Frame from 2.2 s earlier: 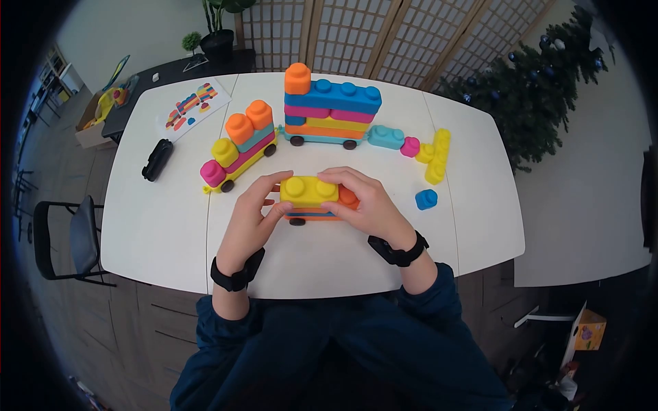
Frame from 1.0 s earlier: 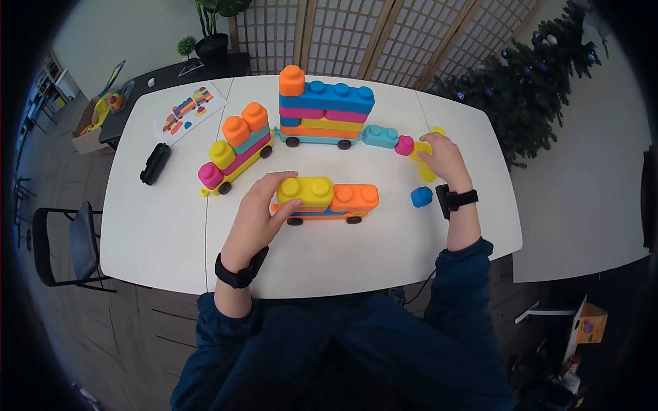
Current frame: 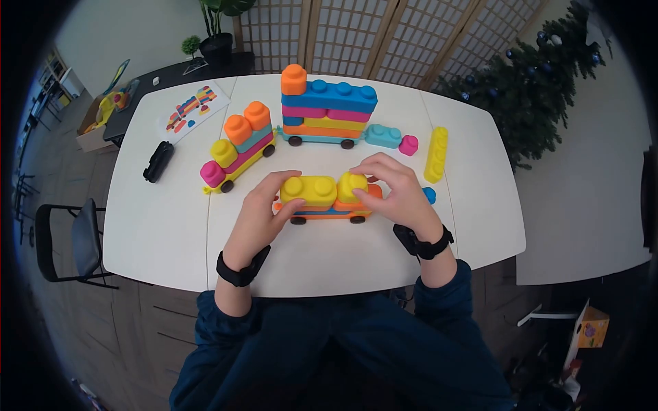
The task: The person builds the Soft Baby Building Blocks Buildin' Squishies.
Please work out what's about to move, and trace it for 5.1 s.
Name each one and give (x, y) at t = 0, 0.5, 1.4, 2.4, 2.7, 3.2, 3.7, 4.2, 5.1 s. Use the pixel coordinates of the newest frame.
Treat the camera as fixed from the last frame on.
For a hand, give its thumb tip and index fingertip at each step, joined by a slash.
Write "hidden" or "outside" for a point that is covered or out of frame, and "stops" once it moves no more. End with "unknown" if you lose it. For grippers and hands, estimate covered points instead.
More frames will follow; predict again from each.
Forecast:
yellow two-stud block: (308, 190) (309, 190) (308, 191) (309, 189) (308, 189) (309, 189) (309, 190) (309, 191) (314, 203)
blue single-stud block: (429, 195) (429, 195) (424, 197) (377, 190) (376, 190) (376, 190) (374, 203) stops
long yellow four-stud block: (436, 154) (436, 154) (436, 154) (436, 154) (436, 154) (436, 154) (436, 154) (443, 147) (343, 182)
left hand: (302, 199)/(296, 172) (305, 199)/(298, 172) (305, 199)/(297, 171) (301, 199)/(298, 169) (302, 198)/(297, 169) (301, 199)/(298, 169) (302, 200)/(298, 169) (304, 201)/(299, 170) (292, 188)/(285, 149)
right hand: (358, 189)/(354, 170) (350, 195)/(348, 176) (426, 198)/(431, 174) (371, 203)/(374, 176) (369, 204)/(375, 176) (369, 203)/(375, 176) (428, 165)/(447, 158) (443, 156)/(452, 153) (386, 190)/(378, 161)

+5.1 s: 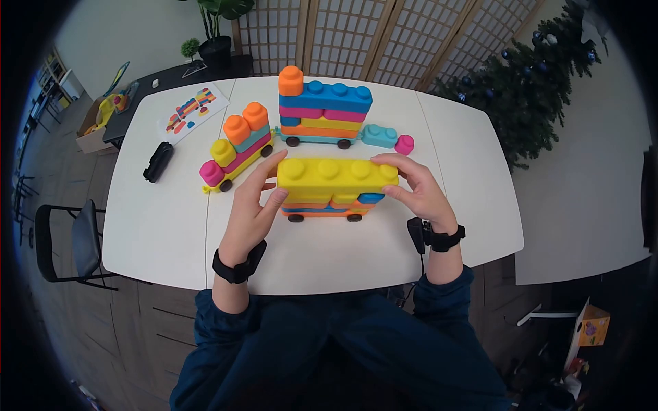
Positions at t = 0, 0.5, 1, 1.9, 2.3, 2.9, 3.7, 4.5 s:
light blue two-stud block: (379, 136) (379, 136) (379, 136) (379, 136) (379, 135) (370, 146) (343, 170) (344, 170)
left hand: (289, 185)/(283, 147) (291, 182)/(287, 155) (291, 184)/(286, 158) (295, 186)/(291, 158) (295, 186)/(284, 150) (301, 189)/(292, 160) stops
right hand: (382, 187)/(374, 159) (374, 192)/(365, 164) (372, 192)/(364, 163) (397, 147)/(397, 132) (388, 138)/(393, 128) (391, 146)/(395, 134) (353, 175)/(362, 157) (404, 148)/(406, 131)

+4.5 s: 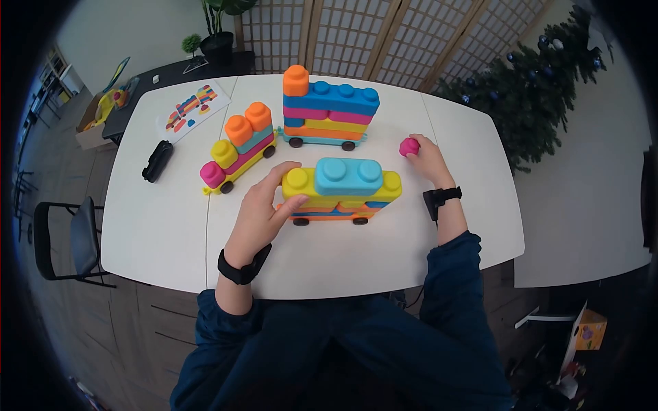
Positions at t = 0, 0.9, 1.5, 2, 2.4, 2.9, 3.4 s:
orange wheeled block wagon: (330, 215) (331, 214) (331, 215) (378, 191) (399, 177) (395, 171) (395, 171)
yellow two-stud block: (319, 204) (319, 204) (316, 206) (371, 174) (396, 155) (392, 150) (392, 149)
yellow single-stud block: (352, 204) (352, 204) (352, 205) (404, 188) (423, 171) (418, 166) (418, 166)
blue single-stud block: (376, 204) (376, 204) (378, 205) (425, 196) (439, 184) (434, 179) (434, 181)
long yellow four-stud block: (341, 189) (341, 190) (342, 192) (397, 173) (421, 154) (416, 149) (417, 150)
light blue two-stud block: (349, 176) (349, 176) (349, 175) (415, 155) (436, 141) (431, 135) (431, 136)
pink single-stud block: (409, 147) (395, 177) (394, 178) (447, 176) (461, 168) (456, 163) (456, 163)
left hand: (307, 195)/(296, 164) (305, 195)/(296, 164) (302, 202)/(290, 156) (230, 166)/(217, 138) (220, 171)/(218, 147) (219, 170)/(219, 147) (156, 176)/(152, 168)
right hand: (408, 151)/(410, 133) (391, 193)/(391, 160) (364, 209)/(364, 176) (411, 193)/(418, 173) (426, 180)/(436, 165) (422, 175)/(432, 162) (467, 195)/(482, 178)

